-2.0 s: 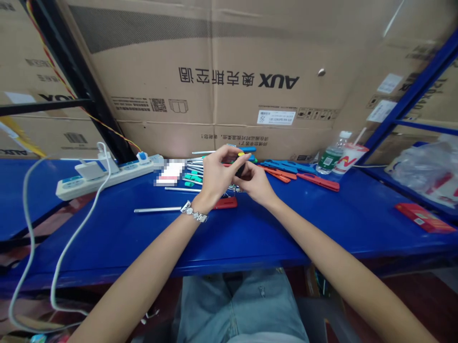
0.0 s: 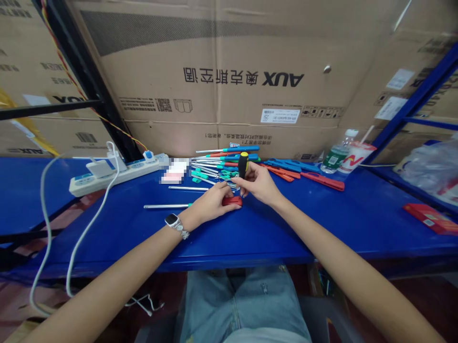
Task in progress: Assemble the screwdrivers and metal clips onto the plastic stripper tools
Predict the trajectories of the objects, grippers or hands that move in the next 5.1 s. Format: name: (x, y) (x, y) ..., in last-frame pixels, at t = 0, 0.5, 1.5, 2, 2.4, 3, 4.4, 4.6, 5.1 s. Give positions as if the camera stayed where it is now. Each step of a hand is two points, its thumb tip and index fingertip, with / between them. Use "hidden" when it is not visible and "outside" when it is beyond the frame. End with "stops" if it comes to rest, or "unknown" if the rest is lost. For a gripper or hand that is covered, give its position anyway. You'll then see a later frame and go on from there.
black and yellow screwdriver: (243, 174) (267, 200) stops
red long-nozzle lighter: (215, 203) (221, 202) (232, 149) (232, 152) (231, 153) (238, 154) stops
orange lighter shell half with trigger guard: (282, 175) (282, 175) (282, 175) (282, 175) (282, 175) (282, 175) (278, 183) (243, 195) (234, 203)
orange lighter shell half: (291, 173) (291, 173) (291, 173) (291, 173) (291, 173) (291, 173) (283, 174) (247, 188) (235, 195)
left hand: (242, 205)/(232, 202) (242, 209)/(234, 197) (219, 150)/(225, 150) (222, 153)/(228, 153) (221, 155)/(225, 153) (229, 163)/(233, 163) (268, 179)/(268, 179) (234, 196)/(235, 193) (230, 208)/(231, 191)
right hand: (229, 180)/(243, 177) (260, 192)/(271, 202) (249, 154)/(244, 151) (251, 156)/(242, 149) (254, 157)/(242, 150) (258, 166)/(250, 159) (272, 187)/(267, 178) (240, 200)/(238, 192) (241, 199)/(236, 192)

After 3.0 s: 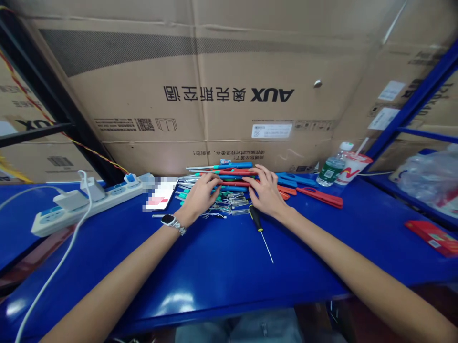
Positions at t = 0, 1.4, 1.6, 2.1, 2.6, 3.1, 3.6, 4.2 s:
orange lighter shell half with trigger guard: (283, 195) (273, 209) (235, 225) (226, 236) (218, 238) (213, 207) (224, 240) (224, 240)
orange lighter shell half: (288, 190) (277, 203) (238, 224) (224, 237) (215, 233) (237, 230) (235, 208) (231, 218)
left hand: (219, 186)/(224, 185) (262, 205)/(262, 203) (225, 227)/(226, 222) (221, 242)/(222, 220) (203, 211)/(204, 215) (193, 207)/(194, 206) (208, 218)/(210, 221) (203, 197)/(206, 197)
right hand: (251, 188)/(243, 180) (267, 212)/(261, 201) (232, 232)/(230, 220) (233, 230)/(227, 221) (235, 223)/(237, 218) (245, 215)/(245, 215) (248, 199)/(243, 198) (228, 201)/(228, 199)

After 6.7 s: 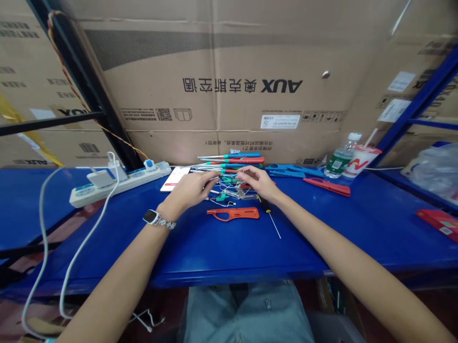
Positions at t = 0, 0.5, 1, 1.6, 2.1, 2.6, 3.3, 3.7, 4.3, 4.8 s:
metal nozzle with wired lighter mechanism: (220, 183) (220, 180) (214, 201) (213, 209) (215, 211) (215, 210) (216, 209) (215, 207) (217, 206) (221, 202)
left hand: (217, 180)/(221, 176) (214, 179)/(219, 173) (210, 205)/(213, 204) (232, 218)/(231, 216) (237, 212)/(232, 208) (235, 220)/(231, 208) (230, 217)/(227, 217) (228, 215)/(226, 218) (229, 213)/(226, 214) (236, 200)/(235, 200)
right hand: (237, 176)/(237, 174) (240, 185)/(240, 180) (240, 211)/(236, 210) (243, 211)/(235, 208) (244, 208)/(234, 205) (245, 212)/(238, 211) (245, 212)/(237, 208) (242, 211)/(239, 210) (245, 210)/(239, 208) (247, 203)/(240, 200)

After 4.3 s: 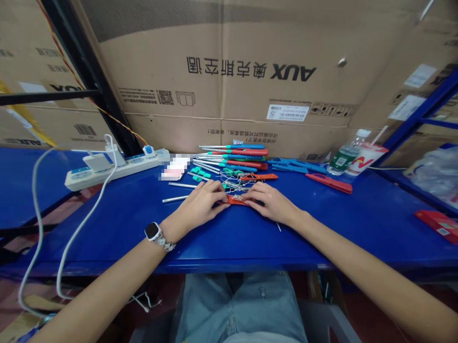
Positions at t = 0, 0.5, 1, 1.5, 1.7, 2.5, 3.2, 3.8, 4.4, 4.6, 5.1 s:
left hand: (229, 204)/(226, 204) (237, 191)/(236, 191) (231, 200)/(228, 194) (231, 207)/(234, 197) (230, 206)/(233, 197) (231, 205)/(234, 200) (232, 205)/(237, 195) (221, 174)/(223, 176) (210, 171)/(212, 173) (207, 168)/(211, 170) (223, 173)/(225, 174)
right hand: (245, 201)/(240, 199) (248, 194)/(242, 191) (248, 199)/(243, 197) (246, 200)/(239, 198) (246, 201)/(239, 198) (245, 202)/(239, 200) (246, 205)/(241, 197) (238, 176)/(237, 178) (234, 164)/(234, 167) (233, 166)/(233, 170) (239, 176)/(237, 178)

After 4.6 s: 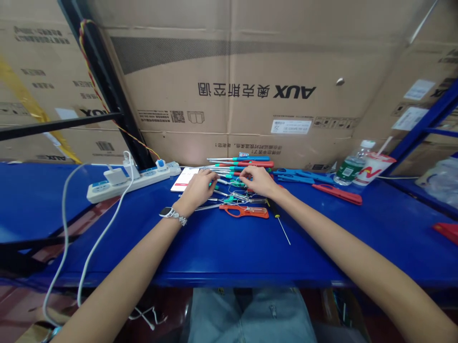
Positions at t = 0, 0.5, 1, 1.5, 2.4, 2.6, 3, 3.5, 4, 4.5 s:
left hand: (216, 180)/(219, 181) (231, 185)/(233, 185) (227, 181)/(229, 184) (224, 174)/(230, 169) (222, 186)/(228, 187) (223, 184)/(228, 186) (226, 185)/(228, 185) (239, 189)/(238, 183) (235, 182)/(235, 185) (217, 194)/(225, 195)
right hand: (241, 178)/(241, 182) (247, 187)/(245, 189) (247, 185)/(246, 188) (243, 173)/(243, 174) (250, 189)/(246, 189) (251, 189)/(249, 190) (247, 180)/(248, 179) (256, 176)/(259, 177) (261, 178)/(265, 179) (251, 197)/(255, 200)

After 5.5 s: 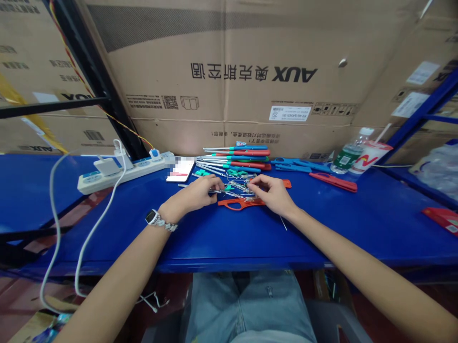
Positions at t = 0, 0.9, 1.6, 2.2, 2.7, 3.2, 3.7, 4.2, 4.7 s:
metal nozzle with wired lighter mechanism: (221, 192) (223, 196) (224, 196) (229, 197) (228, 201) (229, 205) (229, 203) stops
left hand: (213, 195)/(222, 192) (215, 200)/(221, 197) (227, 200)/(227, 197) (236, 201)/(233, 205) (236, 205)/(233, 210) (243, 214)/(234, 206) (246, 206)/(238, 206) (243, 203)/(240, 203) (242, 207)/(243, 198)
right hand: (248, 185)/(249, 188) (246, 186)/(249, 189) (246, 184)/(247, 188) (243, 188)/(242, 192) (246, 198)/(242, 197) (249, 198)/(244, 199) (248, 201)/(245, 202) (247, 200)/(243, 202) (252, 202)/(249, 204)

